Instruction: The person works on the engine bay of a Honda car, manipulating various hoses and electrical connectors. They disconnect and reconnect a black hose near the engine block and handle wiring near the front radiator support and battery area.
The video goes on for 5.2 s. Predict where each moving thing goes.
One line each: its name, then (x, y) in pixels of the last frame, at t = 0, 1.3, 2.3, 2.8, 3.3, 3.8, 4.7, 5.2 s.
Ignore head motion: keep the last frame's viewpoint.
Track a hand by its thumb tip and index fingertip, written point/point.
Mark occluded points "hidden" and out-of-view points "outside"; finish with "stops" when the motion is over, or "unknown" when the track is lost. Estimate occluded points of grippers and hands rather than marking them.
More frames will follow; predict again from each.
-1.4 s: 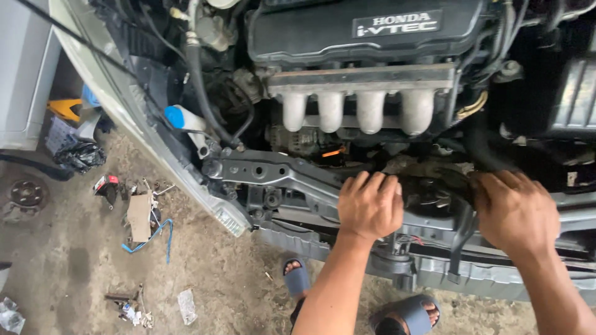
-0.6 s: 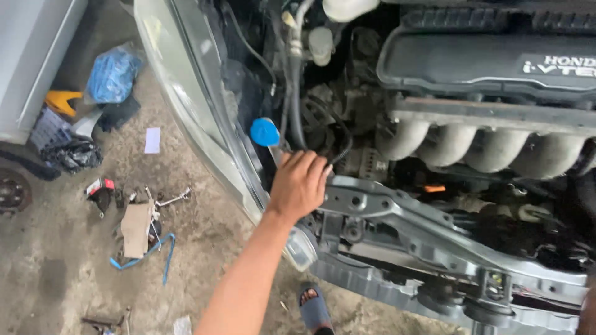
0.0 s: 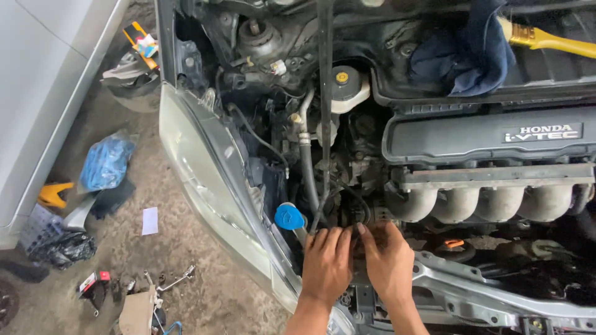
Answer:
left hand: (347, 243)/(349, 231) (355, 239)/(349, 235) (352, 241)/(346, 236) (353, 241)/(347, 233) (353, 238)/(347, 234) stops
right hand: (361, 226)/(367, 239) (365, 210)/(364, 227) (355, 205)/(365, 218) (352, 203)/(355, 201) (335, 194)/(340, 195) (327, 184)/(327, 186) (327, 185)/(322, 187) (333, 192)/(333, 191)

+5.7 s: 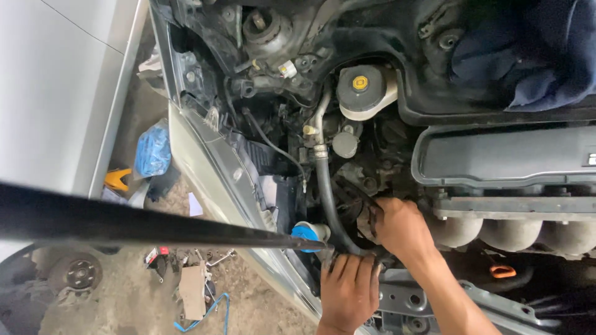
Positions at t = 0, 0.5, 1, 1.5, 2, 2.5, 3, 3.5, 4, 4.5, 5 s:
left hand: (379, 268)/(373, 259) (375, 266)/(371, 265) (370, 272)/(368, 265) (282, 206)/(285, 201) (254, 159)/(255, 161) (243, 139)/(248, 133) (240, 139)/(248, 129) (229, 135)/(234, 126) stops
right hand: (381, 215)/(372, 209) (393, 226)/(387, 233) (394, 222)/(394, 237) (383, 249)/(395, 254) (282, 195)/(290, 189) (297, 157)/(302, 163) (301, 157)/(302, 165) (286, 154)/(291, 152) (271, 128)/(275, 129) (280, 79)/(284, 77) (276, 80)/(282, 76)

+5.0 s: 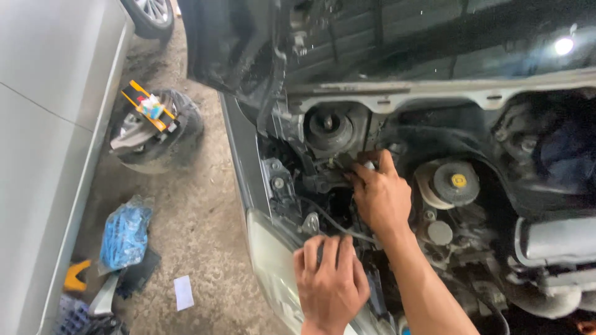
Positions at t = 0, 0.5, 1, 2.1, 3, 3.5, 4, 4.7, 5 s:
left hand: (351, 251)/(349, 239) (332, 190)/(330, 165) (330, 195)/(323, 155) (326, 189)/(317, 180) (292, 183)/(294, 181) stops
right hand: (352, 177)/(352, 171) (352, 181)/(347, 170) (351, 179)/(347, 173) (323, 167)/(331, 171) (324, 166)/(326, 166) (339, 175)/(340, 169) (350, 179)/(353, 173) (344, 177)/(344, 166) (329, 173)/(327, 163)

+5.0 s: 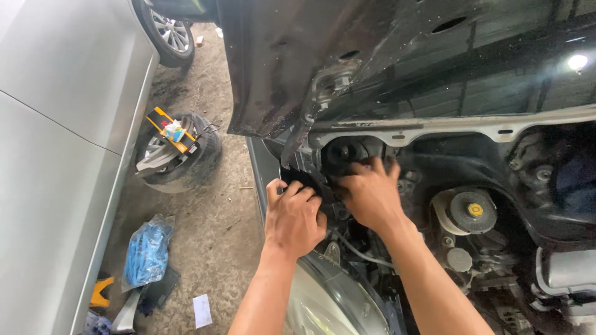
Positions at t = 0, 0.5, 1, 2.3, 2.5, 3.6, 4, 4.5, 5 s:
white electrical connector with wire: hidden hidden (385, 194) (384, 194) hidden hidden (380, 173) (381, 178) hidden
left hand: (314, 211)/(316, 209) (313, 212)/(313, 211) (313, 210)/(316, 207) (312, 205)/(318, 200) (366, 216)/(367, 215) (369, 189)/(374, 181) (370, 176)/(373, 173) (372, 181)/(373, 183) (375, 176)/(370, 187)
right hand: (348, 199)/(345, 189) (368, 201)/(379, 184) (383, 203)/(382, 196) (386, 201)/(384, 196) (381, 198)/(381, 195) (390, 198)/(394, 173) (388, 199)/(392, 171) (391, 197)/(394, 171) (390, 200)/(394, 177)

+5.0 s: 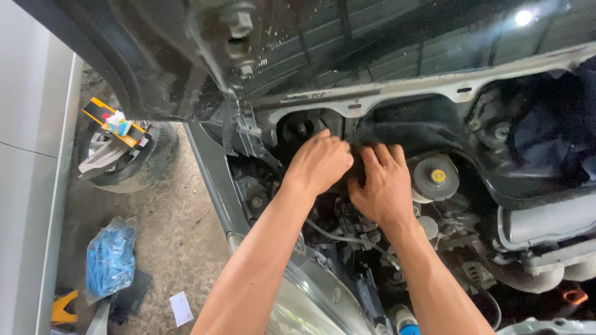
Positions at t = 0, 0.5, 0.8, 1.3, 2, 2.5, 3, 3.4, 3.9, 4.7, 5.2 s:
left hand: (340, 151)/(336, 164) (337, 179)/(346, 150) (334, 221)/(333, 201) (325, 224)/(322, 236) (321, 223)/(318, 231) (319, 221)/(318, 232) (319, 220)/(317, 232) (319, 220)/(316, 235) (321, 219)/(316, 233) outside outside
right hand: (357, 176)/(359, 151) (358, 175)/(358, 152) (352, 180)/(345, 152) (353, 160)/(347, 152) (346, 167)/(346, 152) (364, 201)/(369, 195) (355, 222)/(351, 218) (349, 215)/(349, 214) (350, 242)/(352, 209) outside outside

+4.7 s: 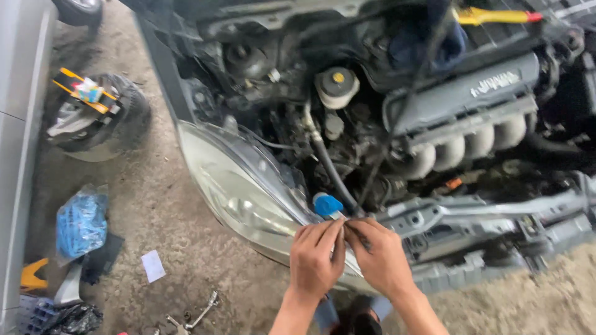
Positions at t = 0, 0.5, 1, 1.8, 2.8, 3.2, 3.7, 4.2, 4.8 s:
left hand: (342, 230)/(343, 216) (488, 287)/(483, 288) (533, 262)/(519, 236) (534, 253)/(524, 250) (557, 262)/(554, 255) (565, 258)/(563, 249) (567, 257)/(562, 248) (570, 254)/(561, 247) (556, 255)/(552, 249)
right hand: (348, 233)/(344, 227) (521, 289)/(513, 288) (552, 256)/(552, 234) (553, 244)/(545, 239) (541, 239)/(539, 236) (552, 234)/(548, 233) (537, 232)/(530, 232) (531, 233)/(525, 236) (536, 232)/(528, 235)

